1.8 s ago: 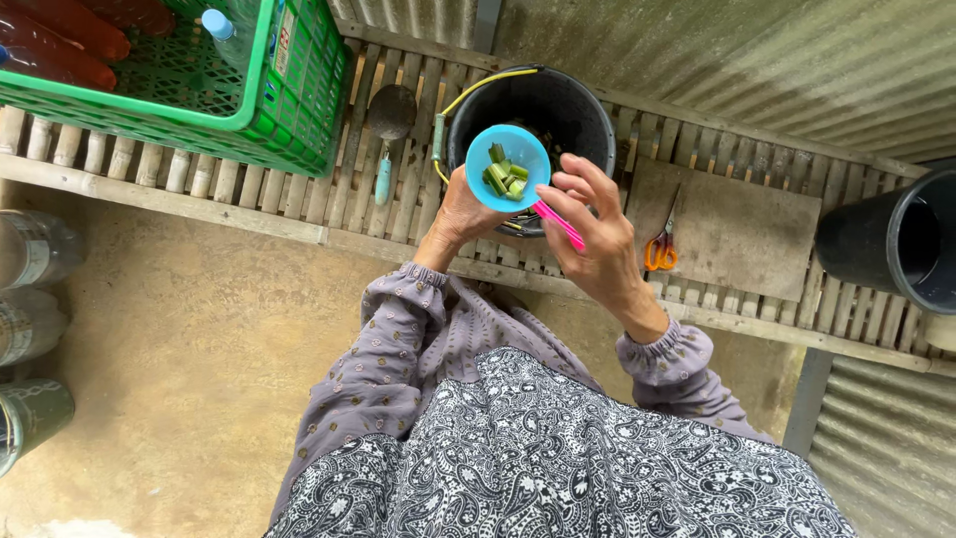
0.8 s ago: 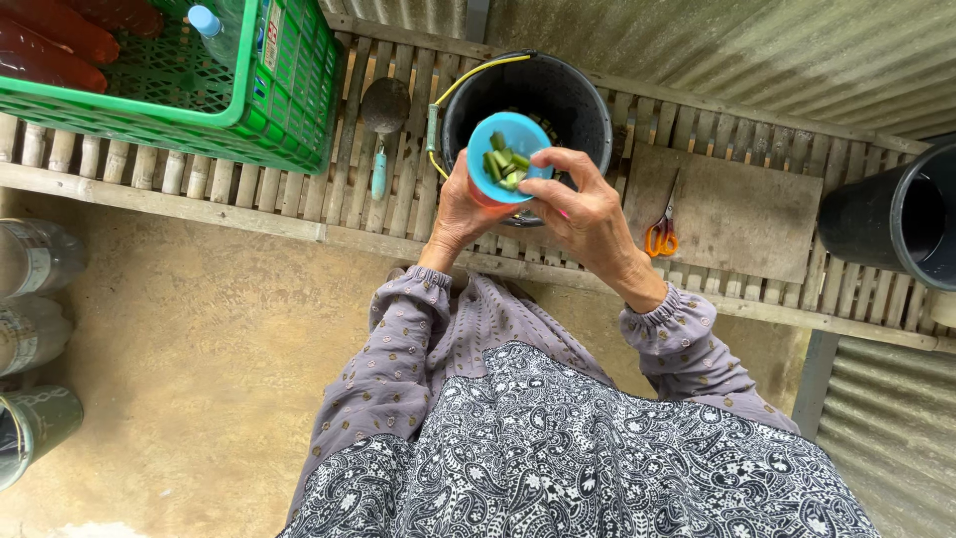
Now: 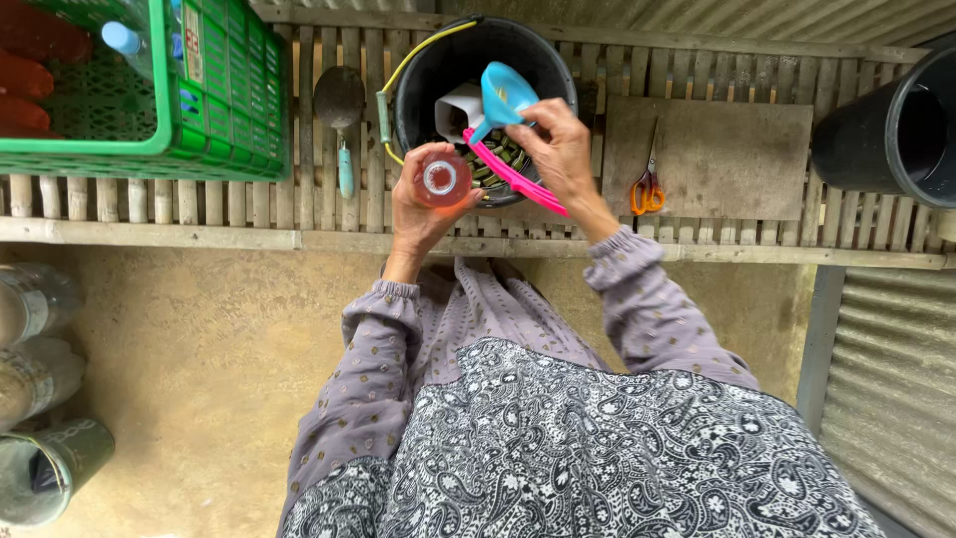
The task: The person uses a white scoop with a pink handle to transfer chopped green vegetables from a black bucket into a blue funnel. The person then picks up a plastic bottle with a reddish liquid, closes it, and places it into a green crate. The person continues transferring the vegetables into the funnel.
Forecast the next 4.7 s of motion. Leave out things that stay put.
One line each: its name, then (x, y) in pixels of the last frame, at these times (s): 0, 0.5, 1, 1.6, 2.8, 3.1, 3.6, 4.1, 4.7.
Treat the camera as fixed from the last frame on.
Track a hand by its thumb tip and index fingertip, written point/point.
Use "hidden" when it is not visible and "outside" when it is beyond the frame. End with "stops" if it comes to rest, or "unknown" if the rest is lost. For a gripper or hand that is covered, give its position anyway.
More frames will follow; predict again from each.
blue plastic funnel: (505, 99) (489, 122) (489, 97) (550, 74) (604, 122) (604, 122) hidden hidden hidden
plastic bottle of reddish liquid: (441, 181) (447, 179) (453, 168) (468, 151) (498, 121) (485, 133) (484, 163) stops
light blue bottle cap: hidden hidden hidden hidden hidden (613, 78) (519, 146) (480, 157) (479, 156)
left hand: (482, 192)/(445, 148) (485, 194)/(450, 147) (489, 189)/(453, 133) (492, 182)/(458, 122) (519, 169)/(482, 93) (515, 177)/(481, 107) (520, 175)/(493, 124) (508, 182)/(482, 132) (510, 183)/(484, 130)
right hand: (508, 127)/(512, 117) (505, 112)/(503, 121) (506, 94)/(504, 103) (571, 96)/(563, 102) (588, 82)/(589, 65) (604, 77)/(613, 59) (526, 165)/(512, 126) (496, 172)/(469, 146) (485, 170)/(469, 142)

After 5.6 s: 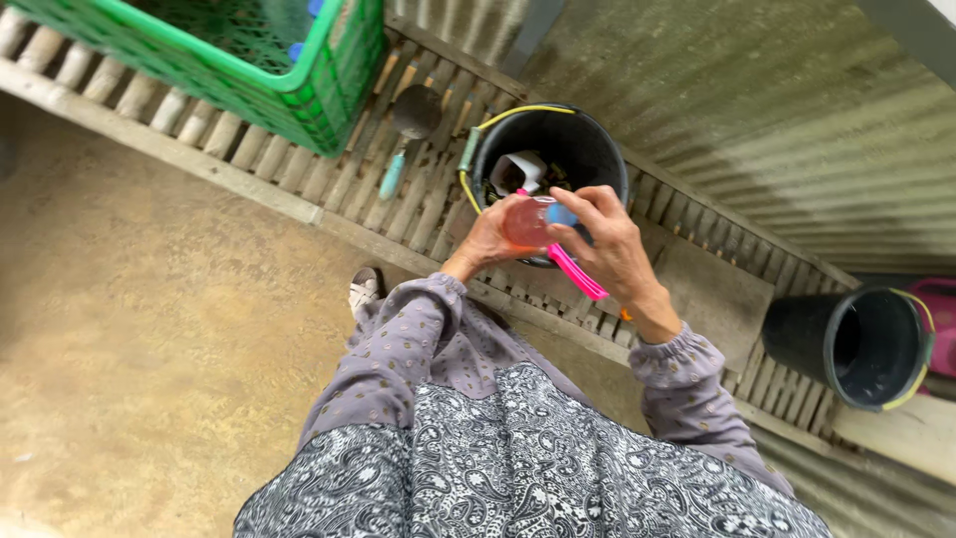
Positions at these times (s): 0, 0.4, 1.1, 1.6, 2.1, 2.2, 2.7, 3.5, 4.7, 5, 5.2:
plastic bottle of reddish liquid: (530, 223) (480, 239) outside outside outside outside outside outside outside stops
light blue bottle cap: (562, 215) (482, 228) outside outside outside outside outside outside outside stops
clear empty plastic bottle: hidden hidden hidden outside outside outside outside outside outside (321, 17) outside
left hand: (548, 251)/(537, 200) (506, 265)/(497, 215) (278, 133)/(222, 41) outside outside outside outside outside (315, 47)/(317, 8) (330, 57)/outside (327, 35)/outside
right hand: (552, 230)/(559, 194) (504, 235)/(506, 199) (138, 33)/outside outside outside outside outside outside (327, 7)/outside (314, 9)/outside outside

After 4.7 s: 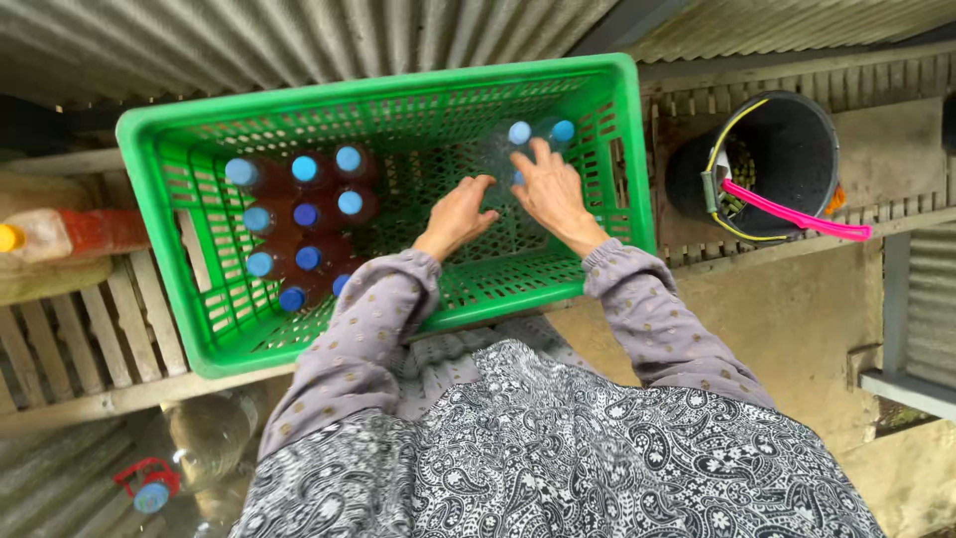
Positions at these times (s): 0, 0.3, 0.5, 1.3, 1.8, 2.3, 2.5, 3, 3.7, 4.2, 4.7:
blue plastic funnel: hidden hidden hidden hidden hidden hidden (815, 216) (815, 216) (795, 209) (906, 222) (853, 264)
clear empty plastic bottle: (505, 182) (502, 192) (521, 201) (818, 372) (779, 357) (754, 314) (756, 300) (776, 305) (739, 304) (814, 301) (846, 334)
blue bottle cap: (518, 178) (517, 185) (551, 192) (898, 410) (829, 364) (797, 334) (793, 328) (805, 225) (751, 188) (751, 188) hidden
left hand: (493, 214)/(487, 178) (507, 218)/(494, 164) (531, 220)/(515, 161) (818, 406)/(855, 356) (793, 386)/(802, 341) (778, 349)/(807, 310) (774, 336)/(804, 299) (791, 333)/(775, 293) (754, 322)/(735, 291) (833, 293)/(806, 271) (859, 313)/(844, 278)
right hand: (514, 187)/(511, 159) (508, 197)/(508, 173) (531, 207)/(537, 175) (865, 399)/(896, 388) (822, 366)/(831, 352) (820, 328)/(798, 338) (815, 317)/(797, 328) (816, 227)/(814, 212) (796, 212)/(794, 195) (891, 249)/(914, 233) (886, 269)/(833, 256)

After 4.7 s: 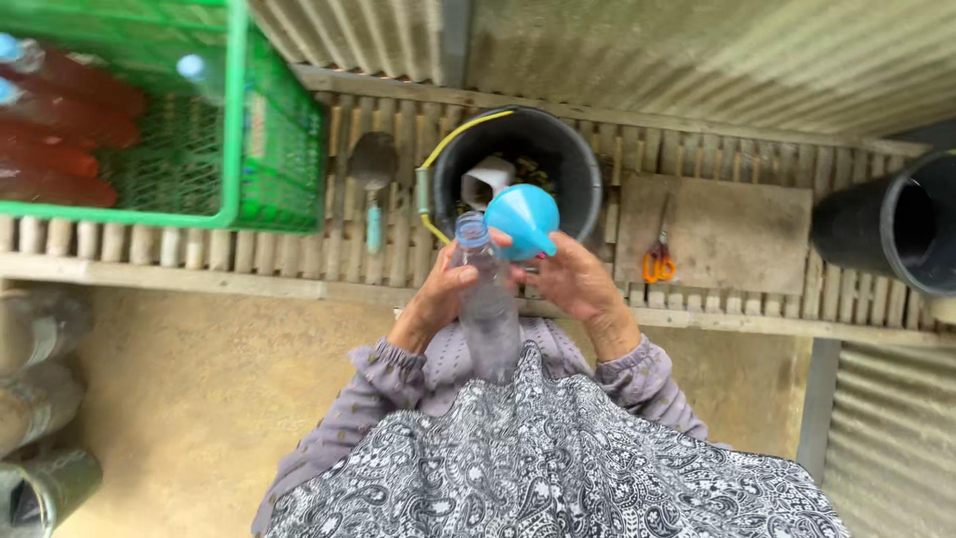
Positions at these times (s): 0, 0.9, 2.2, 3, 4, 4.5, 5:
blue plastic funnel: (523, 223) (507, 192) (434, 200) (419, 200) (420, 205) (456, 203) (459, 200)
white scoop with pink handle: (487, 185) (487, 185) (532, 205) (575, 197) (532, 193) stops
clear empty plastic bottle: (487, 299) (485, 237) hidden hidden hidden hidden hidden
left hand: (473, 274)/(505, 238) (517, 230)/(505, 190) (471, 205)/(456, 189) (466, 204)/(451, 190) (466, 204)/(450, 191) (485, 201)/(472, 187) (490, 200)/(477, 186)
right hand: (557, 225)/(527, 216) (532, 226)/(521, 217) (548, 219)/(549, 214) (588, 230)/(593, 200) (544, 207)/(547, 204) (544, 219)/(551, 214) (549, 214)/(558, 209)

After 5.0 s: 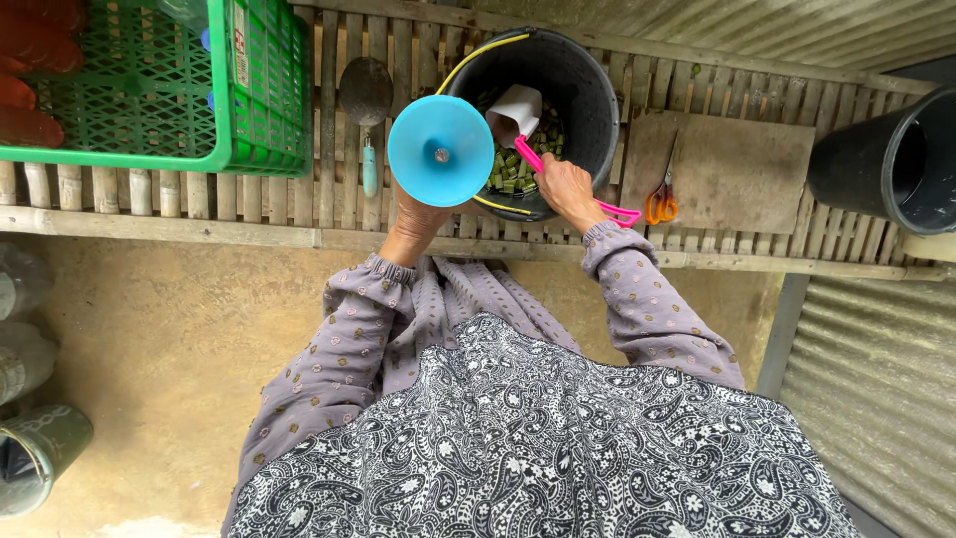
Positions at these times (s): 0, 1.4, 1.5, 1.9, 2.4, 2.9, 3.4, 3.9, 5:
blue plastic funnel: (441, 151) (433, 135) (433, 124) (427, 109) (430, 118) (438, 124) stops
white scoop with pink handle: (524, 146) (576, 144) (589, 118) (527, 89) (480, 115) (492, 120) (492, 134) (488, 137) (497, 144)
left hand: (476, 152)/(461, 136) (462, 144)/(441, 122) (457, 137)/(433, 116) (438, 129)/(425, 117) (445, 130)/(428, 123) (449, 136)/(434, 135) (449, 138)/(435, 137) (446, 143)/(432, 140) (451, 137)/(433, 137)
right hand: (537, 171)/(547, 166) (599, 204)/(594, 198) (618, 196)/(610, 185) (601, 194)/(588, 163) (552, 211)/(554, 166) (561, 218)/(565, 175) (558, 227)/(560, 182) (557, 233)/(560, 186) (566, 238)/(568, 194)

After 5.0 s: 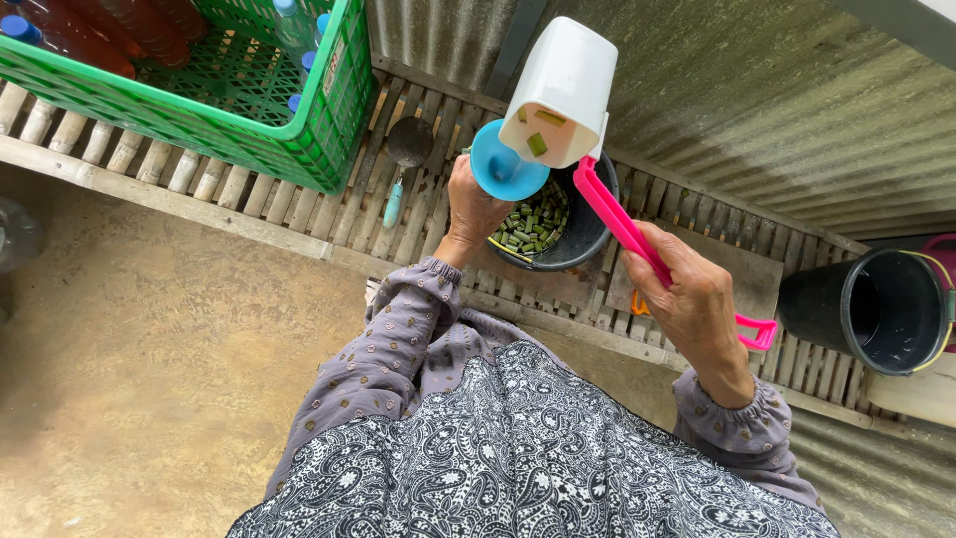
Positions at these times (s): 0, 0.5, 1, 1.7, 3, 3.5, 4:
white scoop with pink handle: (586, 172) (585, 170) (577, 174) (576, 179) (572, 185) stops
right hand: (626, 257)/(633, 223) (625, 256)/(634, 219) (618, 258)/(626, 223) (615, 261)/(623, 226) (613, 263)/(618, 231) stops

